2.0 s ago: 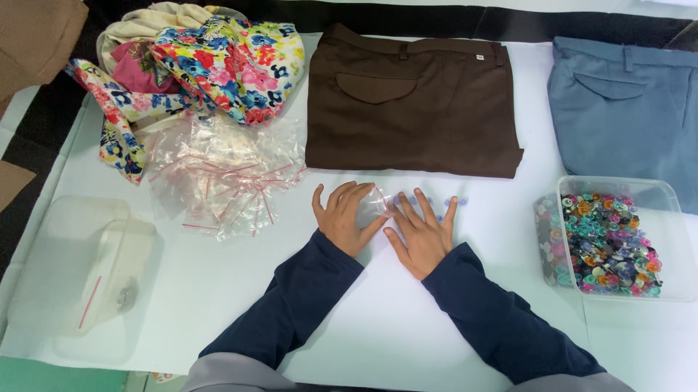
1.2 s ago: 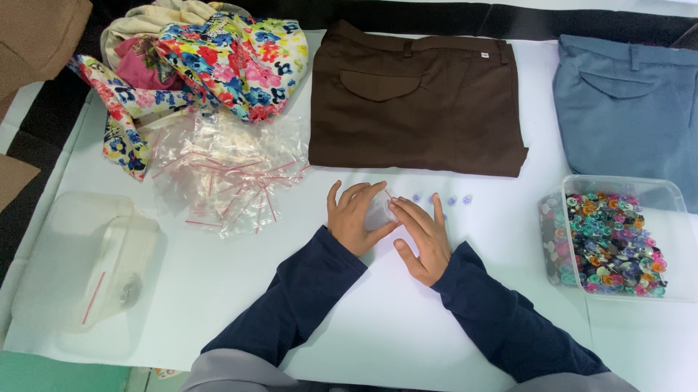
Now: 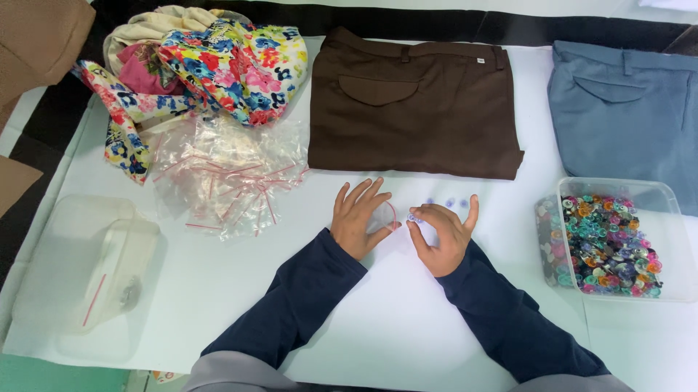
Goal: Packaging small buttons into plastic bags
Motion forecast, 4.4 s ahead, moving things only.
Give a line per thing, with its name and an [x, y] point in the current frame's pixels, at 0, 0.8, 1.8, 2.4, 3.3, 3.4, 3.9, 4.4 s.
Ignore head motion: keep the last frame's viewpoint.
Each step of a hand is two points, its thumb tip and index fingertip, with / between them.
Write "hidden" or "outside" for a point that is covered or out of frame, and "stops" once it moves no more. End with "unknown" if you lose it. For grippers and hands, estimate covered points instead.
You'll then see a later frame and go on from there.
small clear zip bag with red seal: [382, 216] [405, 203] [410, 199] [402, 209] [406, 226] [410, 231] [411, 223] [373, 196]
small translucent purple button: [413, 218] [435, 218] [435, 218] [435, 218] [435, 218] [435, 218] [449, 214] hidden
left hand: [395, 224]/[389, 194] [394, 226]/[384, 183] [384, 211]/[384, 206] [420, 221]/[412, 182] [427, 241]/[420, 195] [432, 255]/[431, 207] [431, 241]/[427, 199] [355, 168]/[366, 169]
right hand: [407, 219]/[411, 214] [434, 205]/[425, 205] [445, 203]/[436, 201] [412, 214]/[410, 210] [451, 219]/[456, 217] [461, 221]/[465, 219] [453, 222]/[442, 214] [438, 219]/[432, 213]

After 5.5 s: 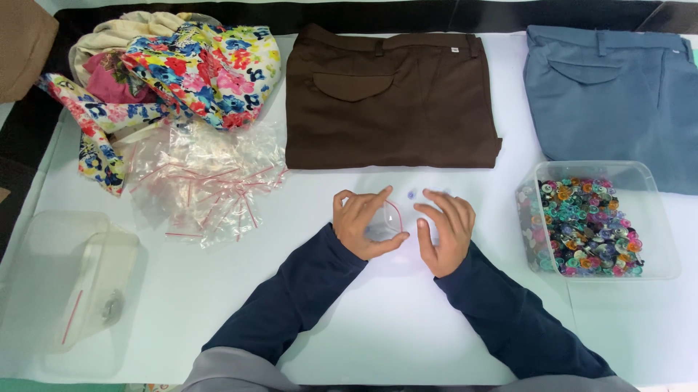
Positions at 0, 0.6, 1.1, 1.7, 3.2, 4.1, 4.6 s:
small clear zip bag with red seal: [383, 221] [379, 209] [384, 216] [381, 206] [386, 216] [401, 229] [403, 223]
left hand: [409, 232]/[392, 188] [400, 217]/[388, 178] [405, 230]/[396, 188] [401, 218]/[386, 179] [410, 226]/[389, 188] [420, 242]/[413, 210] [408, 234]/[398, 190]
right hand: [420, 218]/[415, 207] [413, 212]/[410, 205] [421, 211]/[415, 204] [414, 213]/[407, 205] [449, 194]/[451, 185] [414, 228]/[416, 225] [429, 218]/[439, 212]

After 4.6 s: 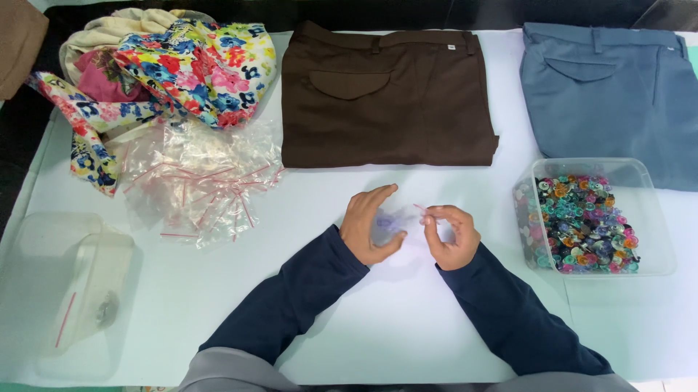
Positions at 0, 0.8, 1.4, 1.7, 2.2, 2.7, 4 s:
small clear zip bag with red seal: [400, 221] [417, 187] [419, 199] [414, 205] [417, 207] [412, 199] [415, 196]
left hand: [406, 233]/[395, 189] [401, 216]/[398, 196] [407, 226]/[404, 206] [409, 229]/[406, 210] [406, 226]/[405, 213] [403, 219]/[402, 208] [407, 223]/[405, 211]
right hand: [426, 216]/[436, 210] [418, 208]/[414, 212] [421, 208]/[420, 208] [416, 210]/[419, 213] [418, 212]/[420, 208] [418, 213]/[421, 204] [417, 217]/[426, 204]

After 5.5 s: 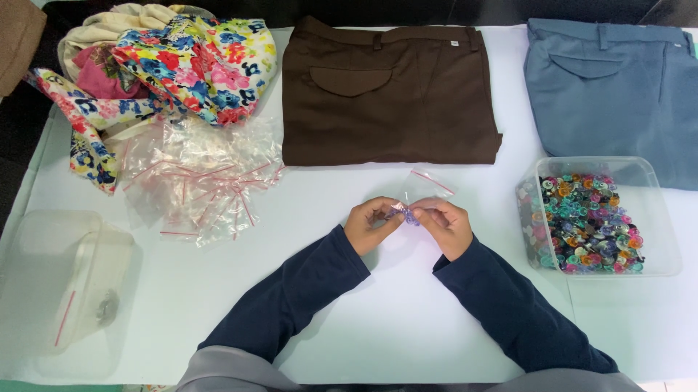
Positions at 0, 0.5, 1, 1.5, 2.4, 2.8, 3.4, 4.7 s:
small clear zip bag with red seal: [420, 196] [414, 201] [411, 194] [405, 194] [403, 220] [406, 219] [408, 219] [404, 225]
left hand: [404, 218]/[403, 208] [401, 219]/[397, 217] [395, 210]/[394, 208] [391, 205]/[391, 201] [395, 210]/[394, 207] [395, 208]/[394, 208] [397, 208]/[393, 210] [406, 220]/[403, 214]
right hand: [410, 211]/[410, 206] [412, 211]/[410, 209] [420, 204]/[414, 201] [425, 202]/[416, 196] [415, 210]/[413, 206] [419, 207]/[417, 206] [422, 205]/[421, 207] [407, 216]/[408, 215]

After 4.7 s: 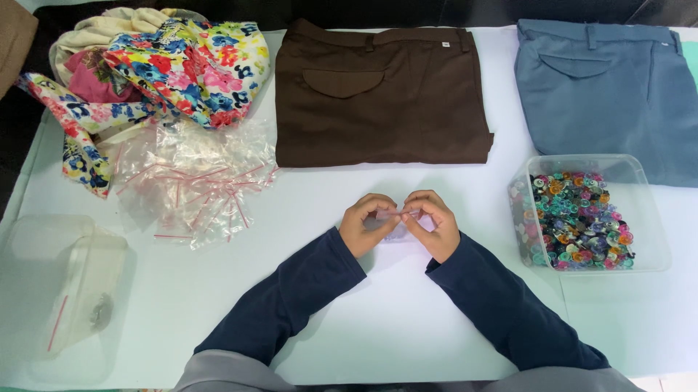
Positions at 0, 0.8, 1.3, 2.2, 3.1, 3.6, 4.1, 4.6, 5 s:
small clear zip bag with red seal: [398, 224] [397, 221] [397, 223] [399, 217] [398, 206] [403, 197] [403, 193] [399, 199] [395, 204]
left hand: [400, 219]/[397, 214] [390, 207]/[386, 212] [390, 206]/[388, 211] [394, 211]/[392, 209] [385, 201]/[384, 197] [395, 209]/[398, 198] [396, 214]/[390, 193] [395, 210]/[393, 206] [392, 212]/[388, 205]
right hand: [402, 216]/[402, 214] [411, 208]/[405, 209] [409, 210]/[408, 210] [405, 211]/[404, 214] [409, 210]/[410, 209] [413, 208]/[409, 198] [412, 206]/[410, 197] [404, 206]/[400, 199] [398, 210]/[396, 203]

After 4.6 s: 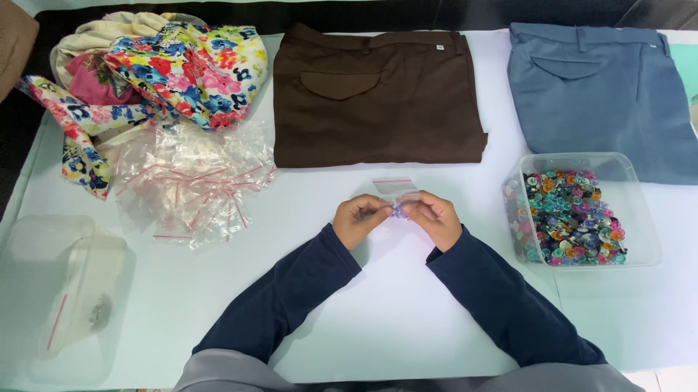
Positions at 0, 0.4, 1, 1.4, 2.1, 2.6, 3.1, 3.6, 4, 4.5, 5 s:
small clear zip bag with red seal: [396, 199] [393, 204] [366, 209] [295, 214] [140, 318] [2, 285] [54, 273] [67, 278] [59, 285] [49, 289] [29, 288]
left hand: [393, 210]/[391, 206] [390, 212]/[386, 205] [366, 221]/[361, 210] [295, 231]/[289, 222] [129, 320]/[126, 315] outside [61, 286]/[6, 279] [76, 308]/[66, 303] [59, 311]/[51, 300] [60, 312]/[36, 306] [57, 310]/[25, 306]
right hand: [401, 206]/[398, 199] [395, 210]/[394, 203] [378, 212]/[376, 207] [305, 224]/[307, 217] [140, 296]/[131, 300] [14, 268]/outside [60, 251]/[41, 258] [77, 253]/[60, 258] [68, 262]/[59, 266] [62, 256]/[46, 264] [71, 263]/[39, 268]

